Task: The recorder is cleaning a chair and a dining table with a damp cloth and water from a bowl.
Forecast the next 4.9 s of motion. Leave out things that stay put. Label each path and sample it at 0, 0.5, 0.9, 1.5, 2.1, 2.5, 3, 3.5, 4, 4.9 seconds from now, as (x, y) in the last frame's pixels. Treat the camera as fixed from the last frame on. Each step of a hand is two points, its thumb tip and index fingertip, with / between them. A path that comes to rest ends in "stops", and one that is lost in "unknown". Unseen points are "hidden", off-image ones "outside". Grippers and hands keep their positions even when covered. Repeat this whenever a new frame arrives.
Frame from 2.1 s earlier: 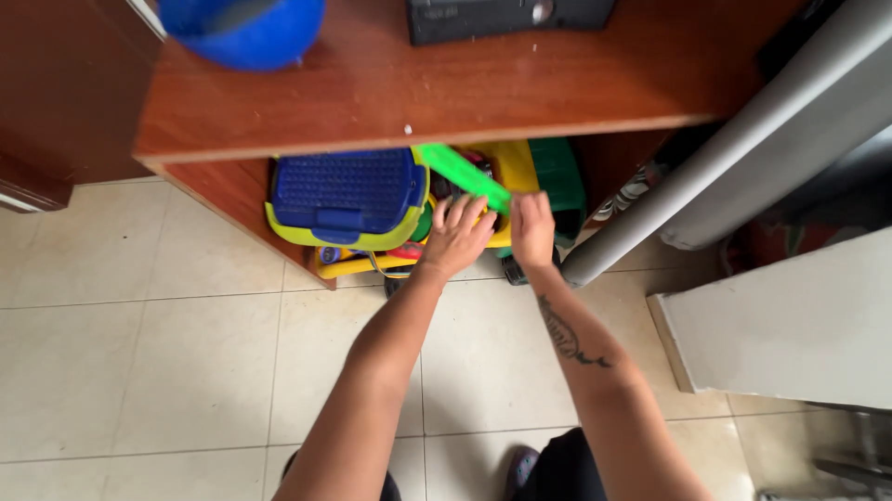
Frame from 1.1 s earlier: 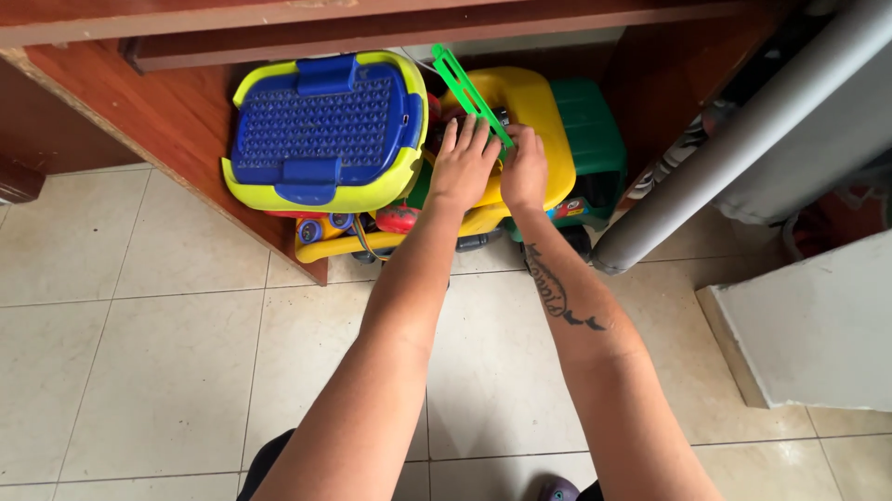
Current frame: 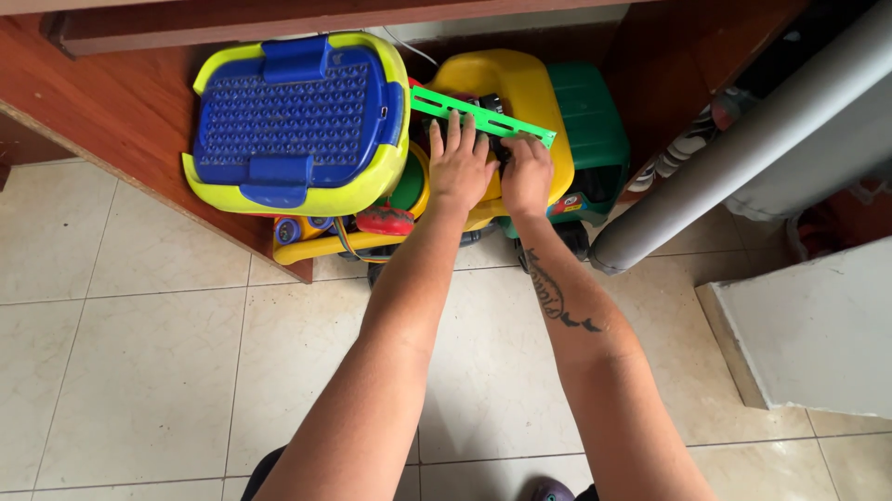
green slotted plastic toy piece: (481, 120) (489, 122) (490, 121) (462, 90) (462, 90) (462, 90) hidden hidden hidden hidden
left hand: (496, 166)/(480, 136) (512, 176)/(499, 143) (507, 160)/(513, 142) (463, 162)/(467, 134) unknown
right hand: (513, 159)/(505, 139) (528, 176)/(539, 137) (519, 160)/(520, 128) (468, 155)/(477, 130) unknown

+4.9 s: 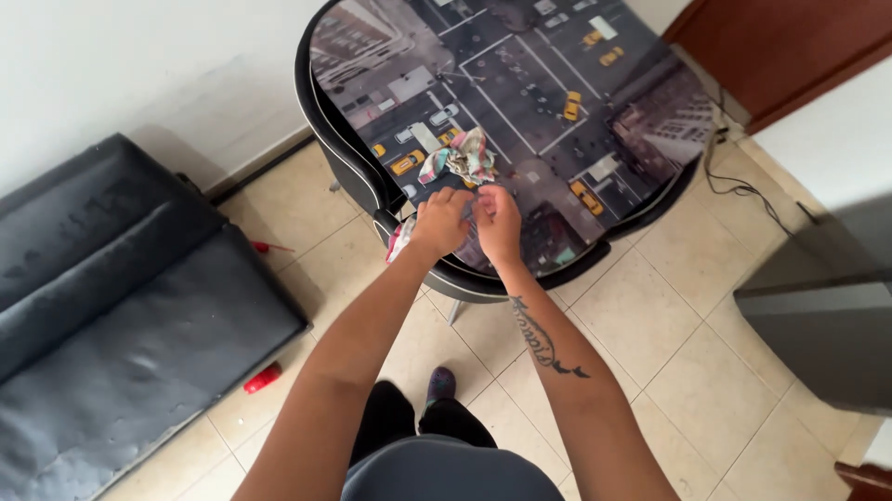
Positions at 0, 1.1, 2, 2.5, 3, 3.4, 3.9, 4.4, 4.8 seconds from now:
crumpled pink, white and green patterned cloth: (461, 157) (444, 118) (397, 72) (401, 81) (380, 86) (368, 58) (357, 79) (412, 88) (395, 99)
left hand: (464, 226)/(470, 196) (406, 124)/(394, 95) (378, 87)/(353, 73) (374, 85)/(351, 76) (362, 98)/(341, 78) (367, 111)/(344, 81) (358, 87)/(340, 80) (372, 103)/(350, 79) (378, 112)/(352, 86)
right hand: (476, 204)/(481, 189) (422, 110)/(436, 88) (376, 70)/(379, 49) (382, 82)/(385, 62) (367, 96)/(358, 75) (353, 64)/(350, 43) (337, 79)/(338, 60) (396, 90)/(400, 70) (377, 103)/(379, 84)

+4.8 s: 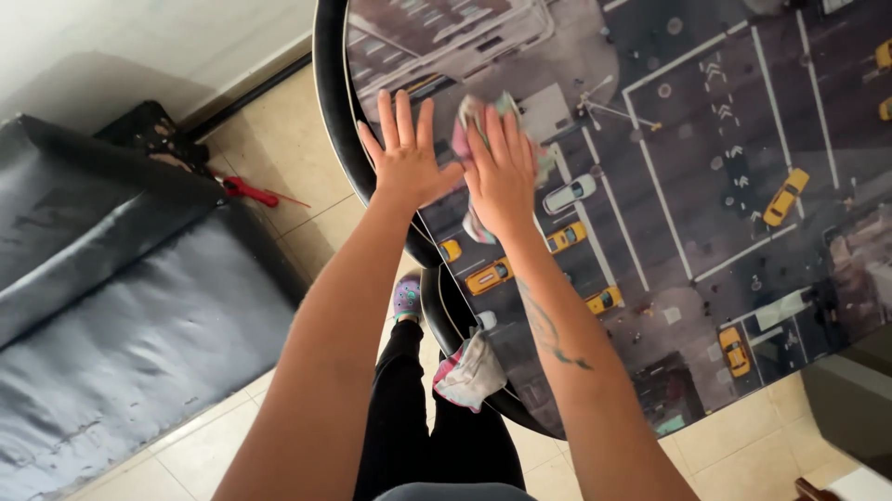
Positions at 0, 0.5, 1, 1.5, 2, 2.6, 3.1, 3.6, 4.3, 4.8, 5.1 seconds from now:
crumpled pink, white and green patterned cloth: (496, 156) (569, 156) (609, 119) (608, 171) (585, 207) (582, 243) (620, 312) (579, 347) (608, 345) (612, 381) (609, 368)
left hand: (463, 168)/(423, 101) (534, 159)/(528, 130) (536, 183)/(515, 128) (532, 179)/(516, 126) (524, 215)/(531, 186) (523, 253)/(508, 222) (540, 307)/(535, 294) (542, 318)/(537, 292) (542, 320)/(545, 299) (572, 385)/(567, 373) (592, 352)/(590, 349)
right hand: (465, 161)/(476, 126) (543, 151)/(556, 120) (578, 103)/(619, 73) (551, 172)/(609, 135) (553, 196)/(586, 169) (546, 235)/(579, 212) (581, 303)/(617, 281) (543, 351)/(558, 326) (570, 337)/(601, 320) (569, 380)/(597, 356) (587, 358)/(609, 342)

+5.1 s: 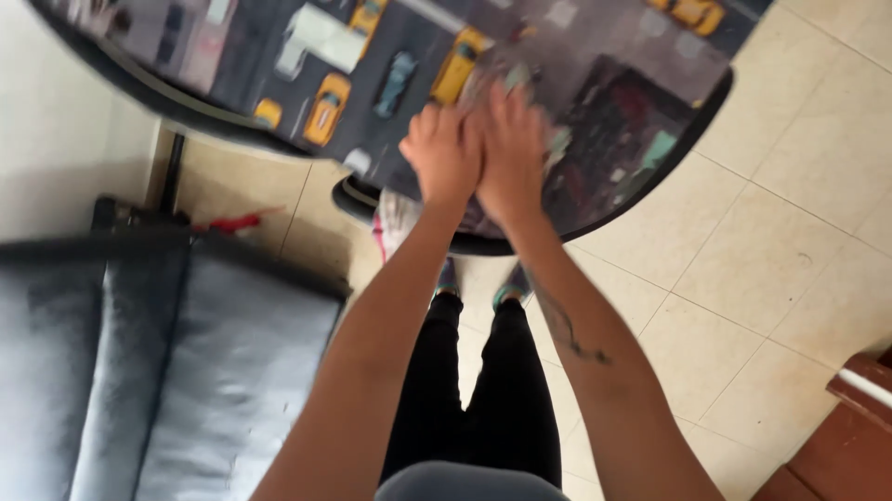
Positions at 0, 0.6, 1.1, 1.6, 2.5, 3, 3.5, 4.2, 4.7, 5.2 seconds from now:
crumpled pink, white and green patterned cloth: (514, 125) (562, 102) (592, 70) (674, 18) (662, 9) outside outside outside outside outside
left hand: (475, 118)/(469, 115) (525, 147)/(514, 119) (527, 125)/(525, 111) (590, 129)/(588, 108) (602, 121)/(594, 91) outside outside outside outside outside
right hand: (482, 132)/(491, 96) (528, 134)/(529, 86) (549, 82)/(563, 36) (629, 23)/outside (629, 43)/(608, 13) outside outside outside outside outside

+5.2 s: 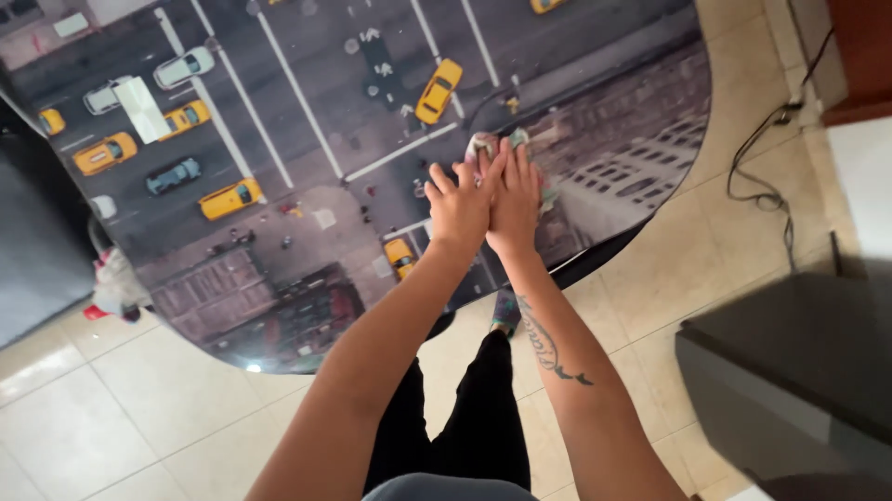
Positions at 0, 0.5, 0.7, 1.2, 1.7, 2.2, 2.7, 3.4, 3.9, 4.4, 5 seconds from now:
crumpled pink, white and green patterned cloth: (507, 171) (527, 130) (549, 161) (551, 119) (566, 84) (607, 121) (581, 37) (642, 31) (670, 61) (672, 15) (570, 46)
left hand: (481, 186)/(502, 147) (505, 183)/(506, 147) (539, 192)/(545, 160) (574, 144)/(546, 106) (596, 139)/(590, 107) (575, 140)/(579, 120) (603, 87)/(596, 54) (675, 58)/(639, 12) (714, 69)/(709, 21) (703, 30)/outside (571, 90)/(555, 55)
right hand: (478, 178)/(486, 143) (507, 147)/(505, 111) (526, 184)/(519, 149) (526, 140)/(536, 100) (523, 118)/(540, 73) (577, 142)/(575, 112) (534, 69)/(553, 17) (620, 62)/(635, 22) (642, 46)/(660, 21) (607, 69)/(612, 44) (562, 88)/(550, 44)

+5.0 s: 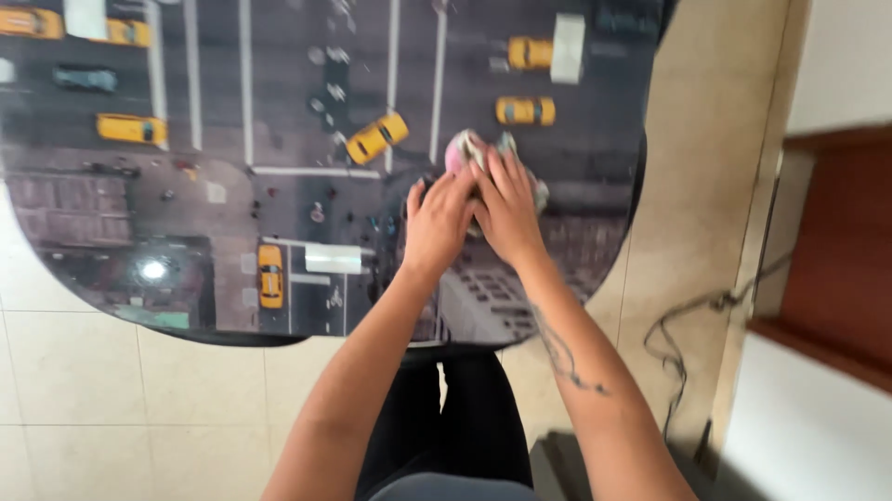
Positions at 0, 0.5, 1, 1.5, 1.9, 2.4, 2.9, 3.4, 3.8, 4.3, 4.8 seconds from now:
crumpled pink, white and green patterned cloth: (492, 174) (476, 92) (467, 76) (463, 54) (431, 8) outside outside outside outside outside outside
left hand: (476, 210)/(472, 175) (450, 159)/(436, 116) (462, 136)/(455, 114) (497, 91)/(466, 48) (460, 43)/(427, 2) outside outside outside outside unknown
right hand: (474, 203)/(476, 163) (442, 113)/(447, 67) (448, 102)/(462, 50) (445, 92)/(451, 43) (409, 36)/outside outside outside outside outside outside outside

